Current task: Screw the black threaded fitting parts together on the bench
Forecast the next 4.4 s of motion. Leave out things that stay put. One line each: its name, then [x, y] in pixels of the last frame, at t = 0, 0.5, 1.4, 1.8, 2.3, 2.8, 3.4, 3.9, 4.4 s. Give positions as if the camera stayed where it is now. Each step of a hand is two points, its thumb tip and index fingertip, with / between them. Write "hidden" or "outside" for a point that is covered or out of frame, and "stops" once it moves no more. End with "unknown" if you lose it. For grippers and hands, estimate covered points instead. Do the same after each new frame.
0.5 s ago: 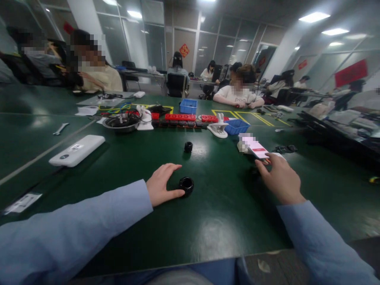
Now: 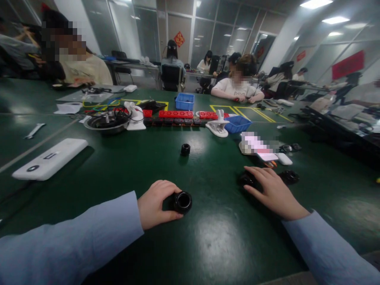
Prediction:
black threaded fitting with ring nut: [183, 202] [182, 202] [183, 203] [185, 201] [186, 200] [191, 199] [187, 202] stops
black threaded fitting: [248, 179] [269, 176] stops
left hand: [181, 214]/[181, 199] [181, 215]/[181, 198] [179, 227]/[191, 193] [184, 214]/[193, 198] [200, 222]/[187, 194] [212, 232]/[184, 194] [194, 224]/[188, 194] [183, 209]/[196, 197] [180, 212]/[194, 199]
right hand: [249, 183]/[246, 169] [264, 175]/[277, 181] [192, 224]/[180, 178] [180, 221]/[184, 205] [180, 221]/[172, 192] [182, 222]/[171, 180] [181, 225]/[174, 175] [181, 223]/[172, 178] [185, 223]/[171, 182]

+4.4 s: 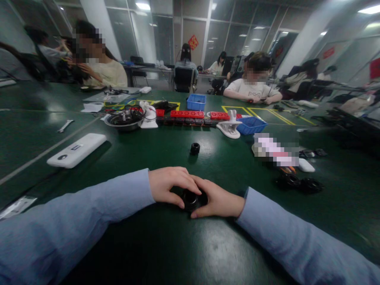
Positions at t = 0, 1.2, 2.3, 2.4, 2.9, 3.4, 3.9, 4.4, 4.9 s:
left hand: [187, 209]/[202, 197] [192, 213]/[193, 193] [204, 225]/[195, 184] [196, 223]/[204, 187] [186, 211]/[207, 200] [190, 216]/[197, 193] [205, 210]/[186, 190] [209, 224]/[184, 189] [189, 213]/[209, 202]
right hand: [191, 221]/[179, 178] [189, 219]/[179, 183] [188, 219]/[185, 197] [189, 220]/[182, 195] [189, 219]/[181, 196] [188, 219]/[183, 198] [187, 218]/[185, 199] [187, 221]/[185, 197] [188, 218]/[179, 192]

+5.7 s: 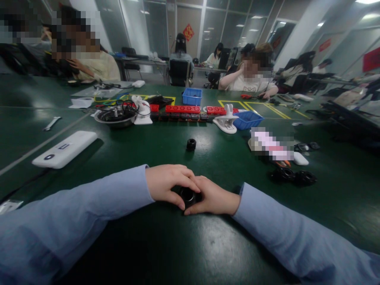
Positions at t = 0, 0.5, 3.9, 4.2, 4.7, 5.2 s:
left hand: [184, 208]/[199, 193] [188, 211]/[193, 189] [196, 205]/[183, 187] [196, 206]/[186, 185] [198, 215]/[183, 189] [179, 201]/[198, 198]
right hand: [184, 216]/[176, 190] [184, 216]/[177, 194] [246, 261]/[222, 225] [197, 215]/[181, 178] [188, 217]/[183, 196] [188, 216]/[181, 196]

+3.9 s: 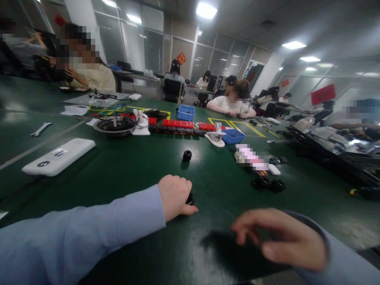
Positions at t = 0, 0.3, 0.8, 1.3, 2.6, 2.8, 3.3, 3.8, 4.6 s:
black threaded fitting with ring nut: [188, 199] [191, 198] [190, 201] [189, 199] [189, 199] [190, 198] [190, 192] [190, 184] [187, 187]
left hand: [196, 208]/[184, 192] [195, 209]/[186, 190] [197, 217]/[183, 194] [183, 204]/[199, 200] [191, 212]/[187, 195] [193, 211]/[185, 194] [193, 203]/[181, 189] [195, 192]/[183, 180] [181, 194]/[198, 190]
right hand: [240, 239]/[220, 220] [197, 216]/[181, 185] [188, 220]/[182, 202] [189, 218]/[181, 202] [187, 218]/[180, 199] [187, 217]/[180, 199] [181, 209]/[185, 195] [183, 197]/[186, 187] [184, 204]/[178, 186]

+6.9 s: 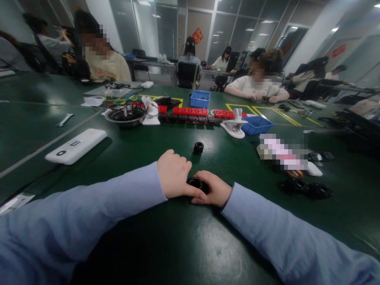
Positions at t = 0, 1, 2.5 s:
left hand: [205, 196]/[186, 172] [191, 199]/[204, 185] [201, 200]/[191, 181]

